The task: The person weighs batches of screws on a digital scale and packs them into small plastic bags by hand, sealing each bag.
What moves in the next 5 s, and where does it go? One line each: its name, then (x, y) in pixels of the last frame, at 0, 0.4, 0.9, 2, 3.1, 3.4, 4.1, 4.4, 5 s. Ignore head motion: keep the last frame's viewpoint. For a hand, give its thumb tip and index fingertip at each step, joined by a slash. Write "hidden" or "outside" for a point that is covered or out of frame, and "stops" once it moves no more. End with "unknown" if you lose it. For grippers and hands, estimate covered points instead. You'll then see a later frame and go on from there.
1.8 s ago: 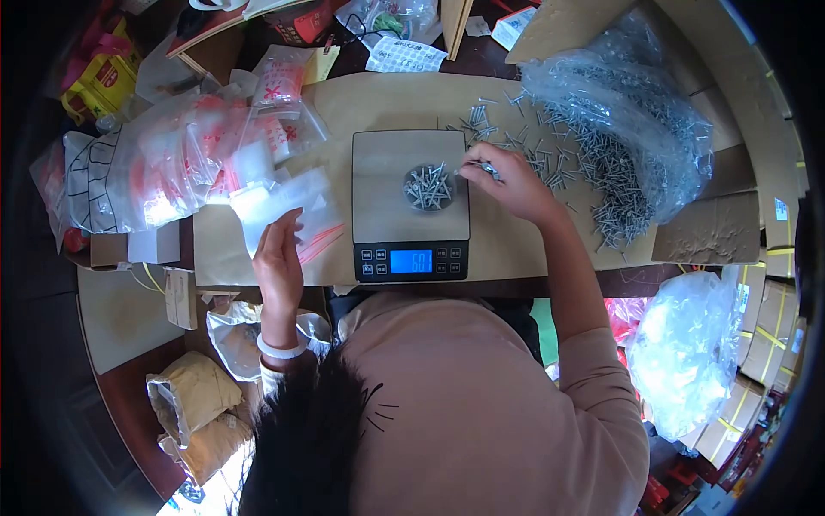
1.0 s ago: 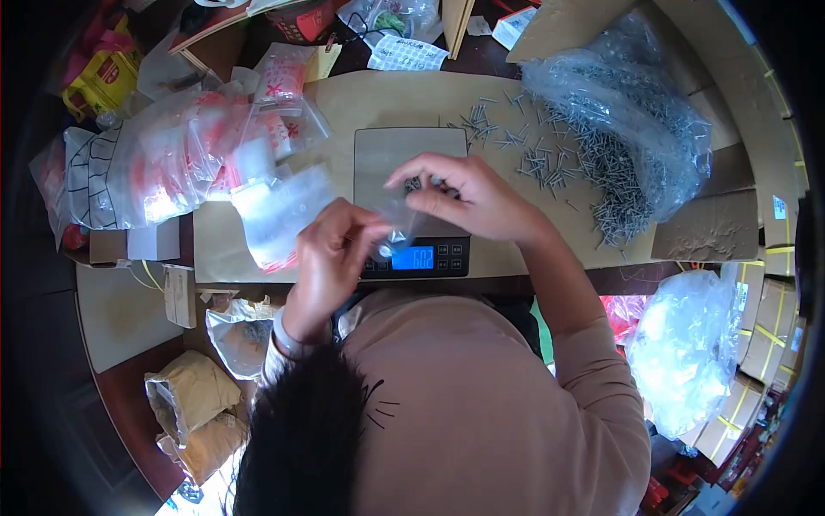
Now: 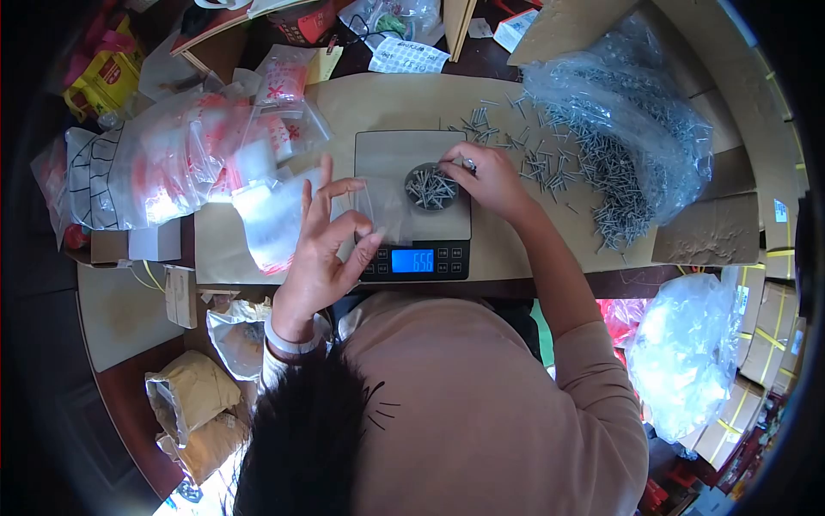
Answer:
small clear plastic cup: (431, 188) (431, 188) (422, 187) (442, 168) (423, 186) stops
small clear zip bag: (380, 213) (334, 230) (349, 220) (413, 193) (393, 273) (414, 270) hidden hidden hidden
batch of silver screws: (431, 188) (431, 188) (421, 186) (414, 191) (420, 249) (421, 265) hidden hidden hidden
batch of silver screws: hidden hidden hidden hidden hidden hidden hidden (544, 161) (560, 164)
left hand: (373, 232)/(362, 232) (333, 225)/(325, 225) (342, 225)/(335, 219) (405, 217)/(405, 209) (407, 280)/(410, 273) (384, 283)/(371, 279) (256, 308)/(251, 301) (274, 266)/(273, 263) (325, 245)/(325, 239)
right hand: (442, 168)/(446, 162) (529, 136)/(539, 121) (437, 222)/(433, 150) (445, 198)/(433, 146) (411, 286)/(436, 273) (430, 304)/(447, 281) (474, 162)/(464, 132) (538, 169)/(541, 154) (549, 168)/(561, 150)

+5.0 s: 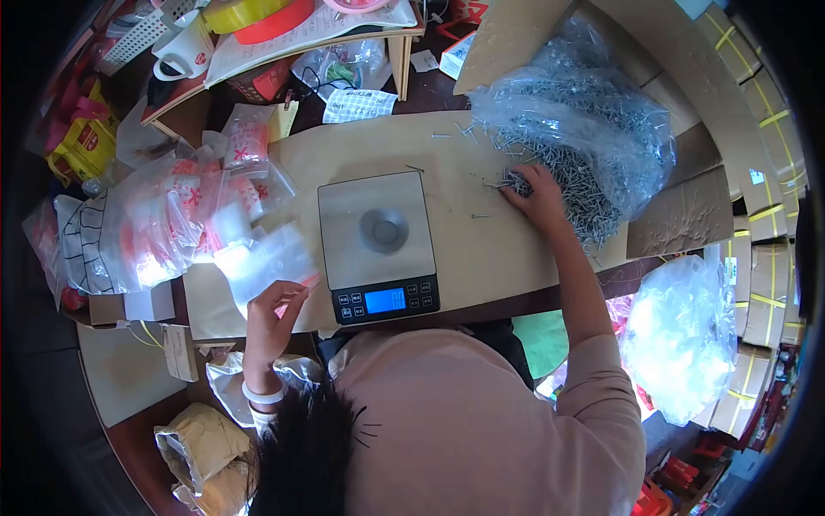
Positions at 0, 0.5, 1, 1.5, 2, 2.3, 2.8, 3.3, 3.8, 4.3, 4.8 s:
small clear zip bag: hidden hidden hidden hidden hidden hidden hidden hidden (287, 263) (362, 297) (373, 301)
batch of silver screws: (518, 183) (524, 162) (386, 223) (382, 229) stops
left hand: (301, 296)/(301, 291) (330, 288)/(329, 271) (406, 251)/(364, 193) (419, 508)/(470, 501) outside outside outside (322, 271)/(318, 268) (295, 286)/(296, 276) (358, 302)/(350, 297) (364, 319)/(348, 323)
right hand: (506, 189)/(515, 170) (513, 171)/(512, 158) (385, 234)/(374, 218) (489, 173)/(488, 165) (499, 190)/(495, 184) (497, 189)/(494, 182) (498, 192)/(495, 184) (489, 222)/(486, 211) (479, 196)/(477, 180) (357, 285)/(355, 275) (393, 273)/(391, 252)

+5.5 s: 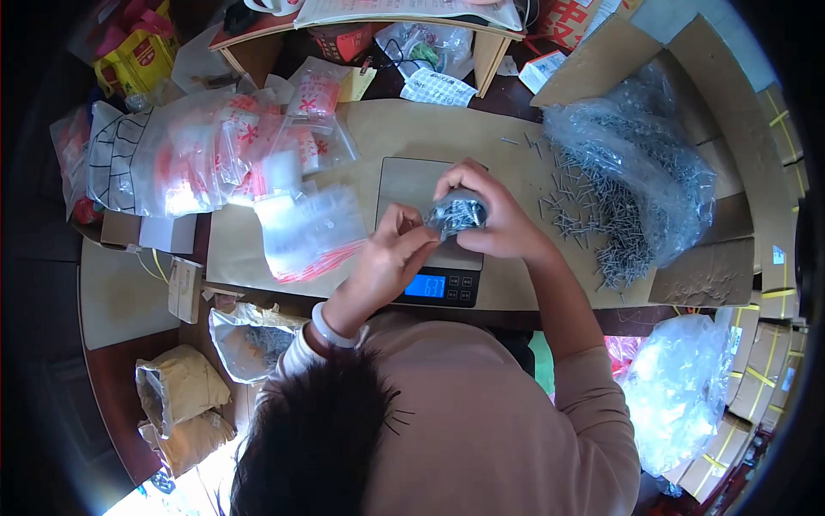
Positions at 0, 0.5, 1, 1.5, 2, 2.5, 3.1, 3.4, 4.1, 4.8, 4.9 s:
small clear plastic cup: (462, 212) (473, 193) (455, 214) stops
small clear zip bag: (437, 226) (439, 220) (425, 243) (414, 269) (414, 275) hidden hidden hidden hidden hidden hidden
batch of silver screws: (459, 213) (442, 231) (423, 249) (412, 269) (413, 277) hidden hidden hidden hidden hidden hidden
batch of silver screws: hidden hidden hidden hidden hidden hidden hidden hidden (603, 238) (579, 161) (585, 162)
left hand: (429, 247)/(434, 238) (434, 235)/(439, 227) (410, 245)/(411, 238) (433, 267)/(433, 260) (388, 283)/(376, 282) (270, 296)/(271, 287) (313, 269)/(315, 262) (324, 267)/(327, 260) (346, 269)/(349, 262) (344, 277)/(348, 269) (352, 280)/(356, 267)
right hand: (458, 232)/(442, 194) (476, 210)/(466, 165) (450, 232)/(456, 225) (431, 272)/(457, 263) (451, 265)/(460, 253) (639, 259)/(652, 251) (650, 258)/(650, 263) (645, 249)/(648, 258) (594, 228)/(618, 230) (564, 163)/(572, 153) (570, 162)/(575, 155)

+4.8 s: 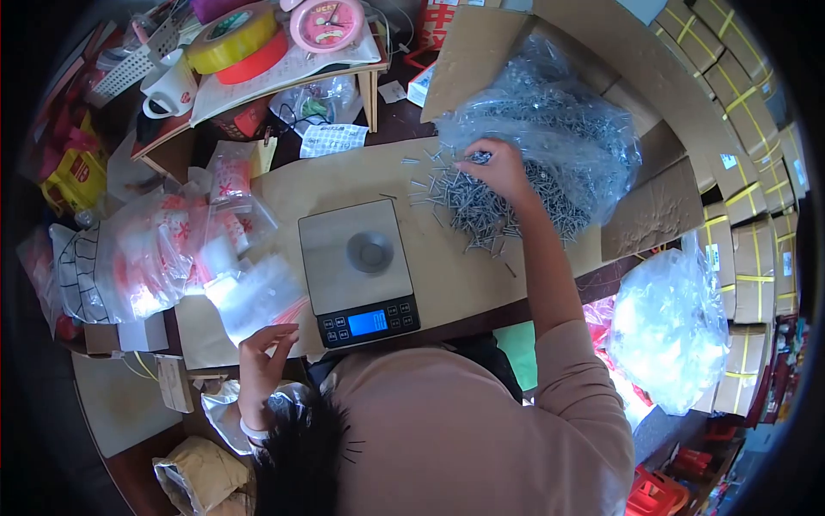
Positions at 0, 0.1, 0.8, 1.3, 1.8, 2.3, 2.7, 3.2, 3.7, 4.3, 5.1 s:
small clear zip bag: hidden hidden hidden hidden (275, 286) (269, 286) (275, 299) (318, 325) (333, 320) (301, 310) (331, 294)
batch of silver screws: (478, 159) (484, 157) (368, 242) (372, 252) stops
left hand: (291, 335)/(293, 328) (298, 336)/(298, 324) (390, 264)/(356, 223) (337, 278)/(315, 236) (289, 312)/(290, 304) (267, 305)/(269, 290) (266, 310)/(258, 314) (310, 313)/(301, 292) (328, 310)/(315, 320) (300, 324)/(291, 328) (333, 306)/(328, 301)
right hand: (461, 167)/(467, 154) (466, 163)/(469, 155) (348, 238)/(351, 232) (444, 191)/(445, 180) (394, 250)/(386, 239) (431, 228)/(428, 219) (452, 249)/(450, 238) (397, 248)/(381, 238) (365, 248)/(367, 252) (375, 261)/(367, 247) (346, 271)/(341, 266)

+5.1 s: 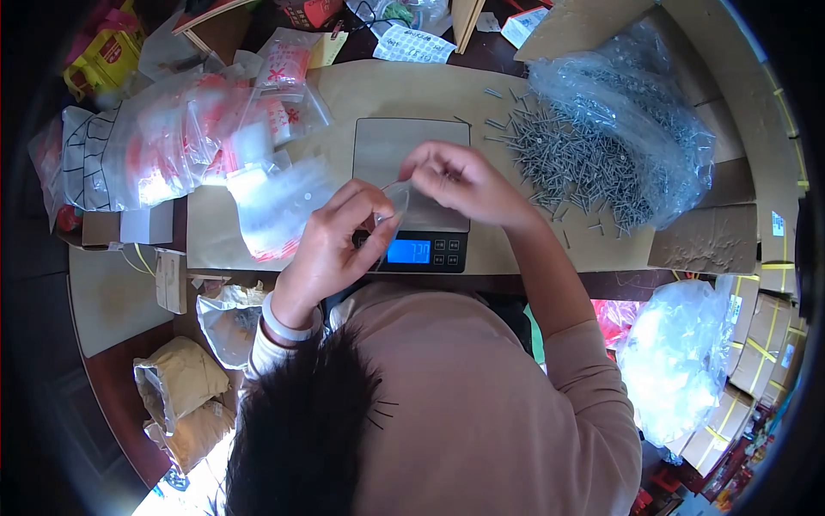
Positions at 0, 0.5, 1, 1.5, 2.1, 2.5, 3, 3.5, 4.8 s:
small clear plastic cup: (440, 173) (440, 173) (440, 173) (440, 173) (440, 173) (440, 173) (440, 173) (440, 173) (441, 155)
small clear zip bag: (391, 209) (377, 235) (337, 228) (336, 231) (331, 227) (342, 228) (337, 228) (352, 218) (387, 188)
batch of silver screws: (440, 175) (440, 175) (440, 175) (440, 175) (440, 175) (440, 175) (440, 175) (440, 175) (386, 192)
left hand: (388, 224)/(386, 217) (417, 253)/(412, 210) (364, 228)/(358, 204) (363, 229)/(357, 210) (365, 225)/(349, 204) (375, 226)/(359, 204) (369, 225)/(354, 204) (379, 219)/(366, 192) (421, 199)/(406, 169)
right hand: (417, 185)/(410, 179) (411, 250)/(401, 242) (457, 175)/(458, 160) (451, 177)/(459, 169) (515, 159)/(519, 136) (439, 183)/(436, 169) (510, 144)/(518, 125) (436, 222)/(460, 141) (428, 187)/(452, 126)

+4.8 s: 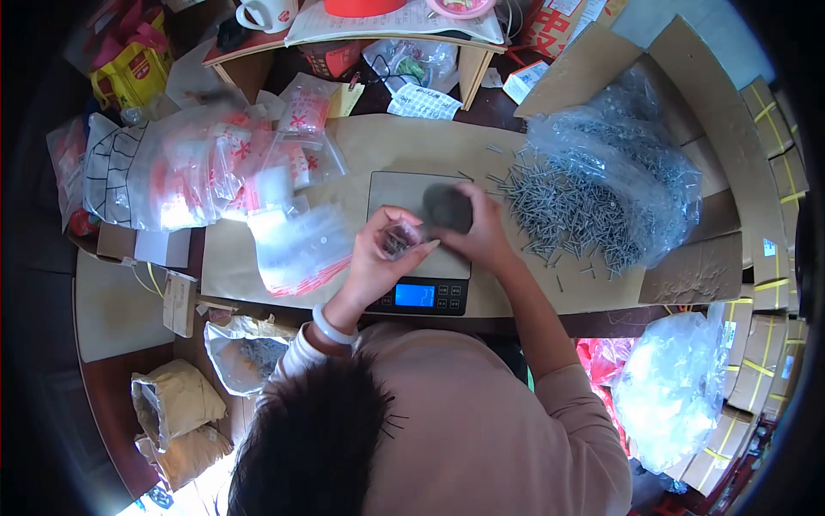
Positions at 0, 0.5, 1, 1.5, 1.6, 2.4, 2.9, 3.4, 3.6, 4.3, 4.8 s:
small clear zip bag: (400, 239) (414, 267) (414, 270) (416, 276) (426, 281) hidden hidden hidden hidden hidden hidden
small clear zip bag: hidden hidden hidden hidden hidden hidden hidden (325, 233) (337, 241) (443, 250) (378, 243)
batch of silver screws: (398, 241) (415, 271) (413, 273) (423, 282) (426, 284) hidden hidden hidden hidden hidden hidden
batch of silver screws: hidden hidden hidden hidden hidden (530, 206) (564, 189) (441, 212) stops
left hand: (429, 249)/(417, 222) (439, 293)/(444, 264) (433, 286)/(432, 262) (421, 283)/(422, 279) (403, 276)/(403, 272) (328, 277)/(328, 263) (327, 251)/(328, 244) (323, 249)/(329, 235) (333, 250)/(340, 238) (424, 241)/(408, 242) (370, 261)/(357, 261)
right hand: (435, 237)/(458, 183) (433, 267)/(436, 253) (445, 261)/(452, 257) (430, 283)/(451, 276) (444, 280)/(468, 271) (526, 216)/(527, 192) (549, 199)/(548, 180) (440, 219)/(431, 200) (454, 201)/(451, 195) (441, 203)/(448, 218) (442, 224)/(444, 207)

